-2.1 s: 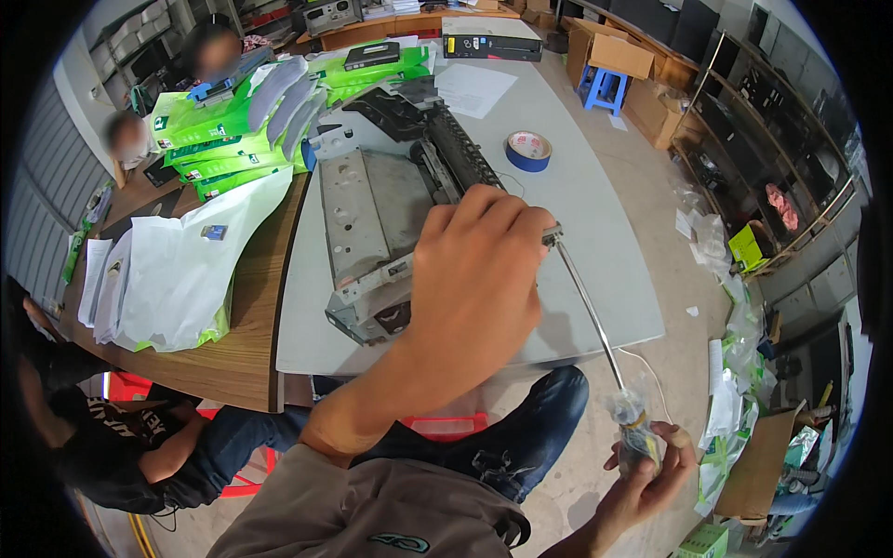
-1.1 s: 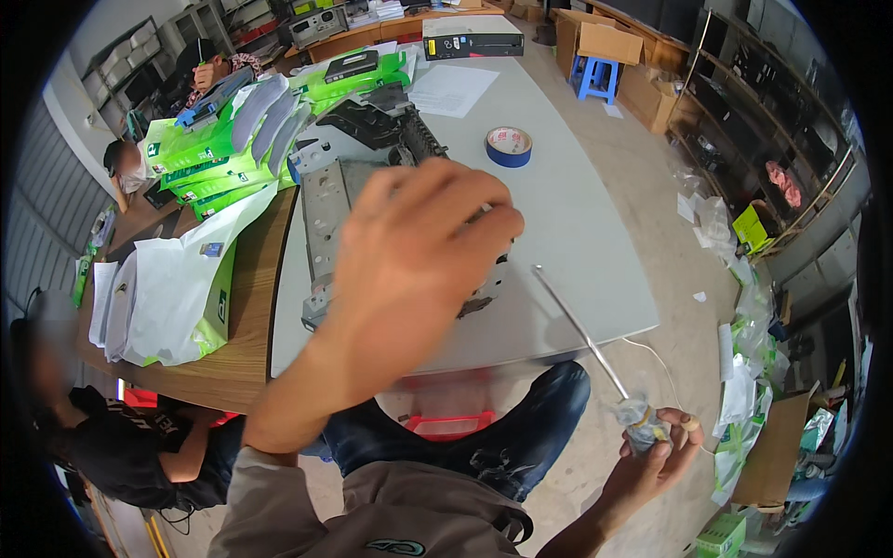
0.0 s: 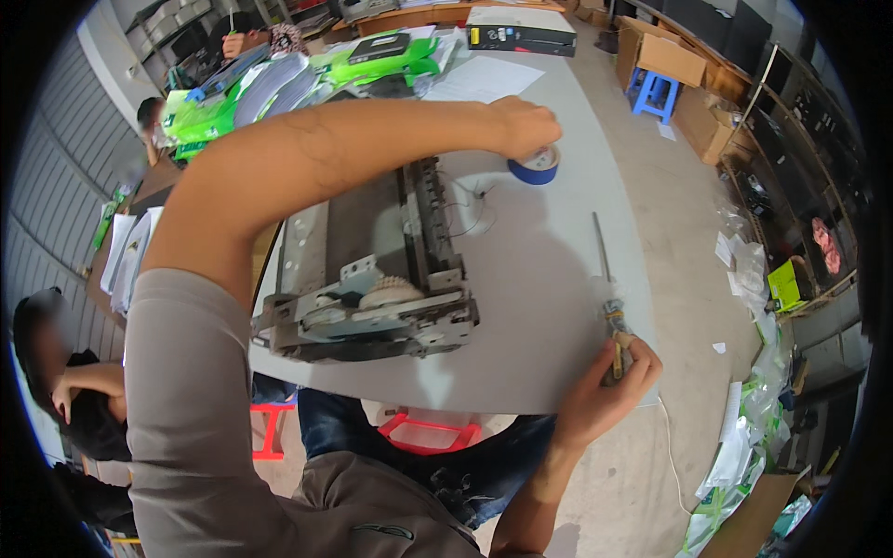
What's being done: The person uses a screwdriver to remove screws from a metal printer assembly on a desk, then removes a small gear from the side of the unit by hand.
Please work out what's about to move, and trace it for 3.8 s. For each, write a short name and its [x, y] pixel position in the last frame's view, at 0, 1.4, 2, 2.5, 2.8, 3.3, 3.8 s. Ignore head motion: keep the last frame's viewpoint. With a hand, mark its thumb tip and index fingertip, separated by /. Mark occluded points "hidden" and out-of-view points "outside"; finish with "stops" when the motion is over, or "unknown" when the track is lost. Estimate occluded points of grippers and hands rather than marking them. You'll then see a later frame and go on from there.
long screwdriver with plastic-wrapped handle: [613, 304] [497, 343] stops
metal printer assembly: [370, 244] [399, 227] [399, 241] stops
left hand: [532, 150]/[535, 144] [313, 382]/[297, 344] [292, 381]/[275, 346] [294, 385]/[278, 350] [293, 385]/[279, 353] [293, 388]/[278, 353] [284, 392]/[268, 363]
right hand: [614, 348]/[625, 340] [486, 281]/[522, 259] [496, 293]/[543, 260] [492, 318]/[542, 284] [486, 331]/[533, 318] [499, 358]/[551, 352] [507, 381]/[569, 376]

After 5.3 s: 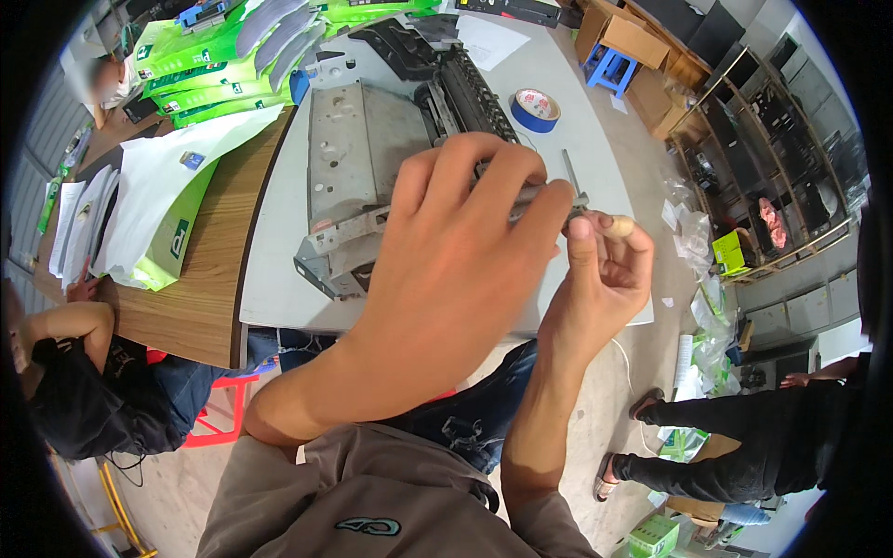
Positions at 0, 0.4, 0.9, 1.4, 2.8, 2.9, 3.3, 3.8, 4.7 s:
long screwdriver with plastic-wrapped handle: [578, 193] [578, 193] [578, 193] [578, 193] [578, 193] [578, 193] [578, 193] [588, 228] [577, 217]
metal printer assembly: [391, 146] [388, 157] [376, 176] [360, 198] [533, 242] [532, 242] [539, 239] [515, 191] [419, 133]
left hand: [525, 251]/[556, 197] [511, 243]/[551, 193] [485, 212]/[532, 188] [512, 233]/[556, 207] [526, 212]/[551, 183] [526, 206]/[547, 180] [539, 207]/[553, 185] [503, 264]/[512, 225] [419, 293]/[428, 273]
right hand: [572, 222]/[608, 221] [572, 218]/[603, 218] [578, 220]/[604, 214] [583, 215]/[610, 209] [588, 221]/[582, 179] [586, 219]/[581, 181] [611, 223]/[621, 206] [579, 249]/[603, 229] [593, 174]/[599, 158]

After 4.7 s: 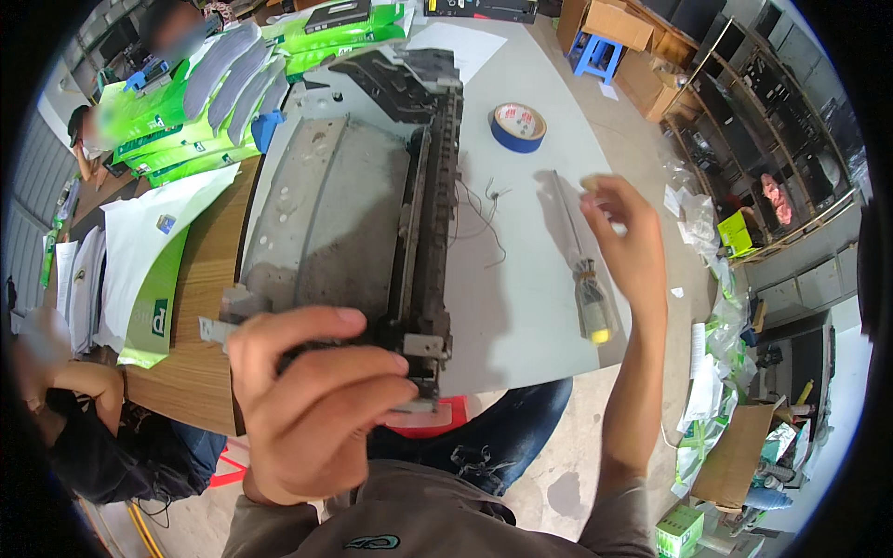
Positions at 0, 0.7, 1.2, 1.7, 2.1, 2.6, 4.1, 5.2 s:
metal printer assembly: [363, 223] [305, 204] [282, 241] [291, 259] [256, 284] [274, 275] [271, 286] [297, 265]
small metal screw: hidden hidden hidden [510, 439] [450, 409] [465, 391] hidden hidden
left hand: [385, 406]/[389, 391] [395, 406]/[407, 389] [421, 404]/[423, 386] [397, 388]/[403, 376] [392, 380]/[396, 371] [401, 389]/[399, 373] [400, 398]/[401, 382] [392, 389]/[403, 377]
right hand: [586, 204]/[592, 184] [520, 113]/[526, 115] [546, 117]/[538, 103] [507, 440]/[533, 442] [438, 418]/[495, 429] [454, 393]/[522, 404] [481, 407]/[466, 409] [429, 406]/[498, 329]

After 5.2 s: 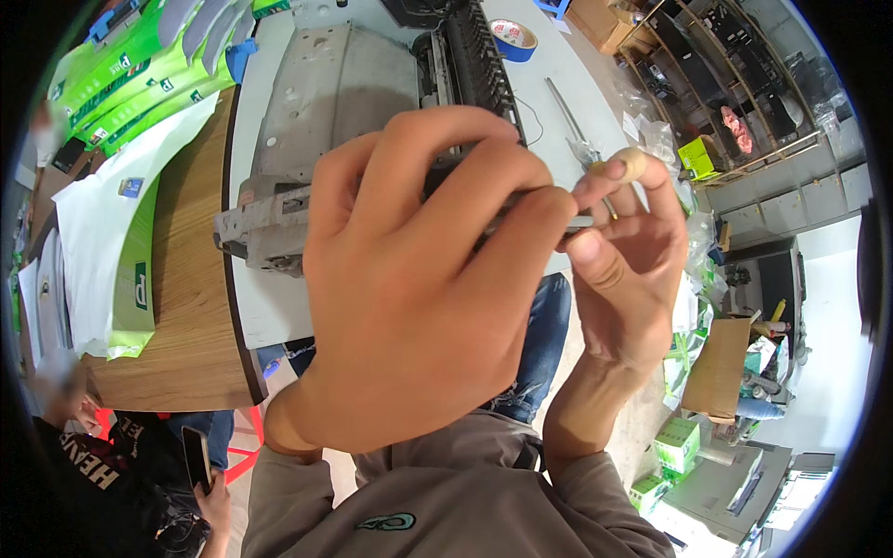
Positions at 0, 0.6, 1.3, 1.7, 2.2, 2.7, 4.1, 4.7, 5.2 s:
long screwdriver with plastic-wrapped handle: [583, 145] [583, 145] [598, 183] [658, 350] [642, 363] [638, 377] [629, 432] [608, 429] [594, 432]
metal printer assembly: [384, 105] [405, 97] [392, 96] [377, 101] [368, 98] [386, 100] [365, 108] [372, 105] [360, 121]
left hand: [512, 240]/[543, 209] [523, 232]/[534, 211] [530, 233]/[544, 214] [519, 237]/[536, 219] [528, 233]/[546, 216] [528, 230]/[545, 212] [538, 228]/[552, 215] [531, 236]/[548, 209] [539, 233]/[558, 206]
right hand: [567, 243]/[609, 158] [564, 242]/[602, 181] [608, 219]/[621, 194] [687, 421]/[713, 374] [675, 428]/[692, 384] [662, 447]/[684, 410] [612, 510]/[640, 494] [589, 527]/[649, 469] [614, 479]/[602, 448]

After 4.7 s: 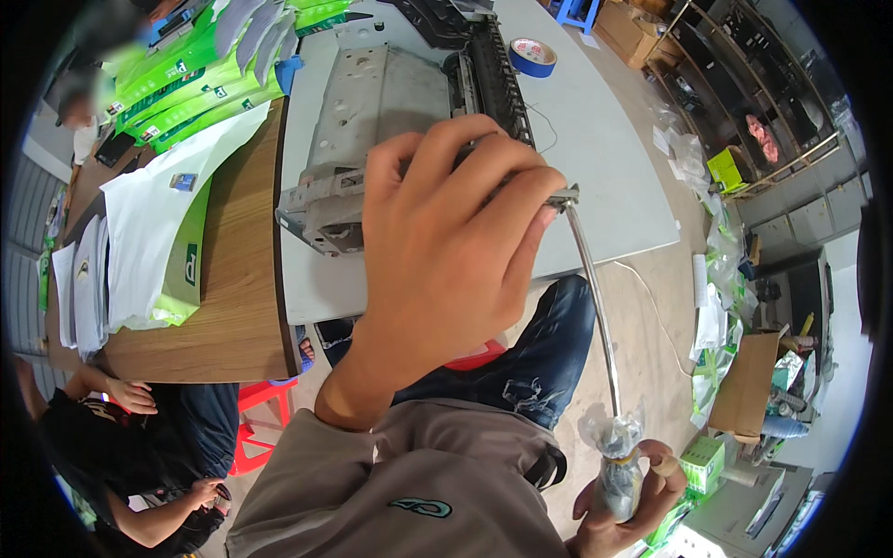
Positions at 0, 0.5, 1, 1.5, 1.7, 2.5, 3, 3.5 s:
long screwdriver with plastic-wrapped handle: [615, 402] [608, 412] [612, 418] [607, 407] [603, 402] [595, 378] [584, 377] [591, 368]
left hand: [536, 213]/[546, 188] [543, 211]/[555, 187] [538, 211]/[550, 184] [593, 362]/[619, 332] [598, 344]/[619, 357] [594, 325]/[611, 319] [596, 316]/[595, 304] [503, 205]/[494, 150]
right hand: [596, 510]/[660, 456] [625, 464]/[615, 437] [644, 465]/[586, 445] [644, 452]/[598, 448] [652, 476]/[619, 445] [549, 485]/[627, 426] [549, 480]/[593, 406] [578, 468]/[612, 392]

